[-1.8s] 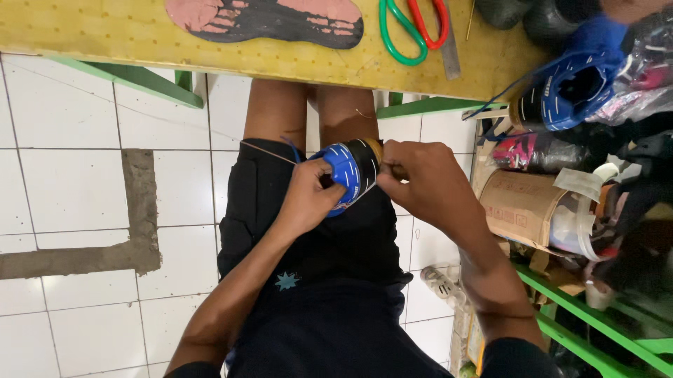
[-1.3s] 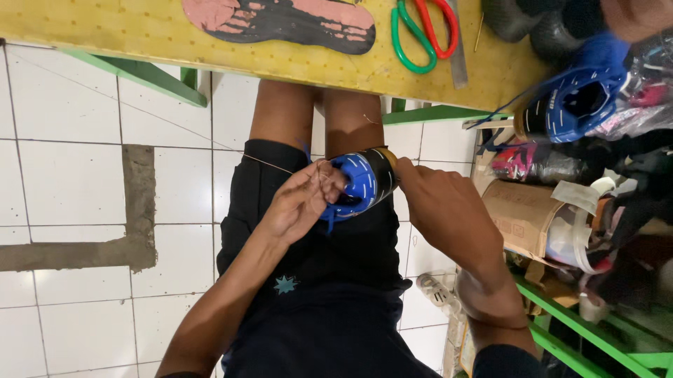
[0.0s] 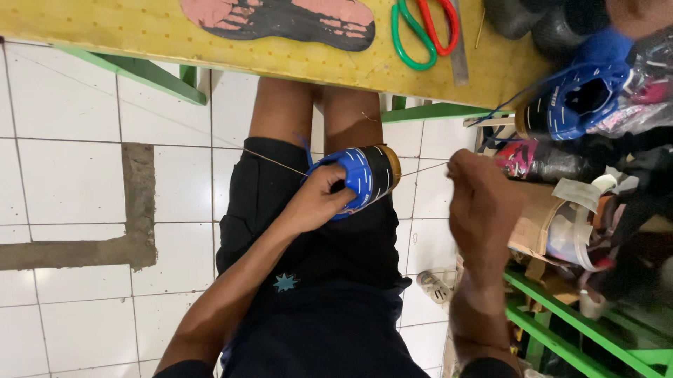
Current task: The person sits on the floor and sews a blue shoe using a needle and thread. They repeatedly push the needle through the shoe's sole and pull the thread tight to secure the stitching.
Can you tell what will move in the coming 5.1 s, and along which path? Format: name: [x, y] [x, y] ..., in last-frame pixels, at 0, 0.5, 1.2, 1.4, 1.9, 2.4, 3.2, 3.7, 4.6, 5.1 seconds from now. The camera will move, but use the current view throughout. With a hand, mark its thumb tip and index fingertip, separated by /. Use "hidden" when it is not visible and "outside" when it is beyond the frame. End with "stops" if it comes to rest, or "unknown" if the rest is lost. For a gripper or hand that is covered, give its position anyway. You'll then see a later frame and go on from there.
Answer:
blue and black shoe: [360, 178] [355, 180] [355, 178] [378, 193] [355, 194] [362, 199] [351, 196] [349, 200] [344, 196] [339, 199]
sewing awl needle: [449, 164] [426, 198] [402, 189] [425, 204] [420, 221] [409, 186] [391, 210] [381, 208] [409, 191] [385, 199]
long tan thread: [273, 162] [275, 163] [271, 163] [278, 166] [268, 174] [279, 174] [275, 172] [276, 173] [272, 174] [267, 179]
left hand: [354, 191]/[357, 194] [346, 192]/[350, 184] [346, 188]/[349, 181] [384, 208]/[383, 200] [354, 191]/[362, 192] [351, 200]/[346, 218] [351, 204]/[363, 206] [345, 207]/[356, 210] [340, 206]/[343, 220] [333, 213]/[337, 225]
right hand: [458, 158]/[452, 180] [427, 192]/[422, 200] [429, 189]/[404, 198] [445, 206]/[437, 215] [412, 223]/[416, 230] [381, 204]/[391, 142] [360, 215]/[383, 213] [353, 221]/[392, 223] [401, 196]/[407, 179] [383, 203]/[381, 194]

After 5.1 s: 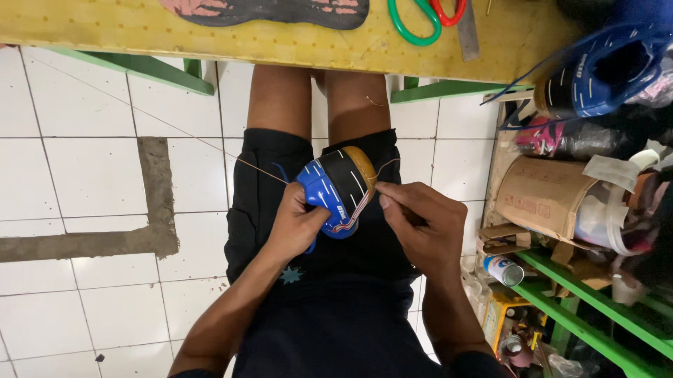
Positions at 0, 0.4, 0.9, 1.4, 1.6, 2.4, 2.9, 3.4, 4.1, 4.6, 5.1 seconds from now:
sewing awl needle: [381, 190] [386, 194] [384, 193] [385, 183] [387, 188] [380, 186] [375, 185] [377, 176] [383, 167] [387, 161] [373, 174]
long tan thread: [263, 171] [264, 174] [265, 177] [266, 173] [264, 175] [256, 187] [259, 180] [255, 180] [261, 181] [257, 165] [257, 169]
left hand: [333, 204]/[337, 216] [341, 212]/[345, 217] [343, 216]/[344, 222] [351, 207]/[354, 213] [350, 214]/[355, 214] [314, 211]/[321, 207] [348, 196]/[349, 201] [340, 205]/[335, 210] [335, 212]/[345, 210] [330, 188]/[337, 187] [330, 196]/[335, 203]
right hand: [379, 195]/[376, 185] [391, 195]/[380, 188] [389, 195]/[379, 192] [382, 186]/[390, 192] [391, 191]/[405, 206] [387, 189]/[386, 191] [383, 188]/[381, 189] [386, 182]/[383, 189] [383, 181]/[379, 179] [398, 160]/[409, 161] [380, 181]/[364, 169]

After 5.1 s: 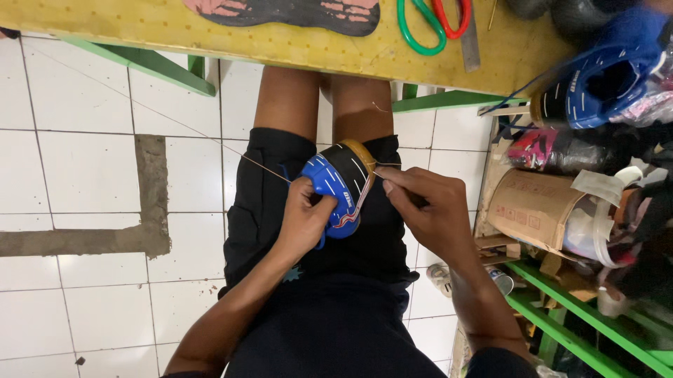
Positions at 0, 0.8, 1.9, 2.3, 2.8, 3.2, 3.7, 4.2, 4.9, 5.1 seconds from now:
blue and black shoe: [340, 186] [341, 190] [344, 193] [344, 192] [343, 186] [350, 184] [344, 173] [359, 167] [354, 166] [343, 164]
sewing awl needle: [380, 175] [379, 177] hidden hidden [384, 168] [391, 174] [425, 217] [465, 179] [415, 154] [436, 187]
long tan thread: [265, 168] [264, 174] [265, 175] [266, 178] [272, 162] [277, 157] [273, 148] [290, 138] [289, 136] [278, 135]
left hand: [334, 197]/[340, 204] [340, 207]/[346, 211] [339, 206]/[341, 214] [342, 212]/[347, 220] [335, 194]/[342, 198] [342, 189]/[346, 195] [335, 180]/[340, 179] [351, 161]/[361, 158] [346, 163]/[354, 164] [333, 158]/[339, 163]
right hand: [387, 182]/[372, 170] [387, 180]/[379, 182] [402, 194]/[391, 188] [395, 192]/[386, 185] [406, 176]/[390, 168] [404, 174]/[395, 184] [412, 222]/[431, 145] [434, 170]/[433, 154] [396, 140]/[395, 138] [431, 203]/[440, 207]

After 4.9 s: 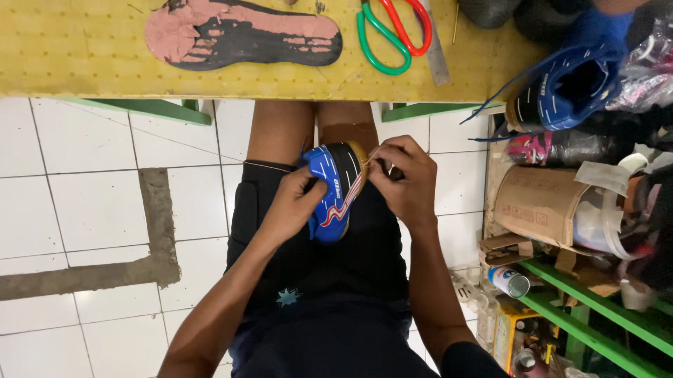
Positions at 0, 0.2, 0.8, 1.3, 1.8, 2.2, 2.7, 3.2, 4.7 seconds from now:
blue and black shoe: [335, 187] [324, 186] [326, 189] [330, 191] [320, 190] [332, 185] stops
sewing awl needle: [392, 171] [419, 200] [370, 186] [375, 180] [372, 180] [369, 180] [368, 180] hidden [360, 158]
long tan thread: [267, 166] [258, 165] [257, 166] [260, 168] [226, 175] [266, 167] [266, 166] [260, 168] [260, 167]
left hand: [327, 185]/[335, 185] [314, 181]/[320, 185] [316, 179]/[302, 203] [320, 183]/[297, 207] [242, 177]/[269, 196] [332, 173]/[341, 169] [330, 180]/[336, 178] [328, 172]/[333, 174] [331, 176]/[336, 179]
right hand: [373, 158]/[370, 157] [417, 217]/[425, 219] [333, 190]/[357, 177] [341, 186]/[365, 143] [329, 169]/[362, 192] [339, 169]/[359, 150] [337, 171]/[365, 175] [446, 165]/[446, 144] [357, 155]/[367, 168]

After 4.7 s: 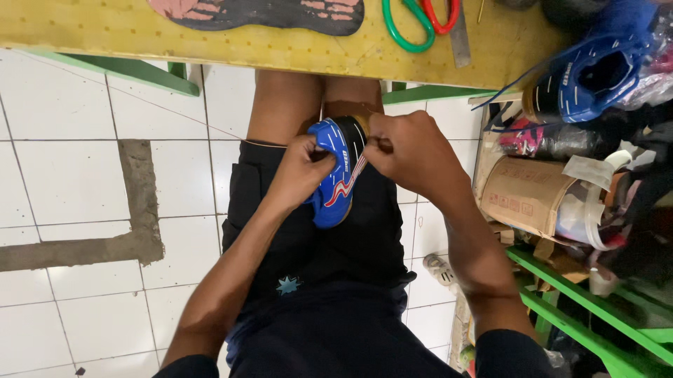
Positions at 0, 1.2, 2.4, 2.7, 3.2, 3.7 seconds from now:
sewing awl needle: [375, 142] hidden [416, 181] [430, 185] [385, 156] [435, 196]
long tan thread: [265, 145] [266, 145] [275, 144] [279, 144] [258, 138] [259, 142]
left hand: [339, 158]/[345, 162] [336, 158]/[348, 164] [333, 154]/[346, 165] [335, 161]/[344, 173] [322, 158]/[331, 172] [318, 155]/[314, 180]
right hand: [372, 138]/[383, 152] [388, 144]/[387, 154] [406, 178]/[406, 172] [411, 189]/[402, 187] [374, 149]/[369, 150] [436, 195]/[431, 200]

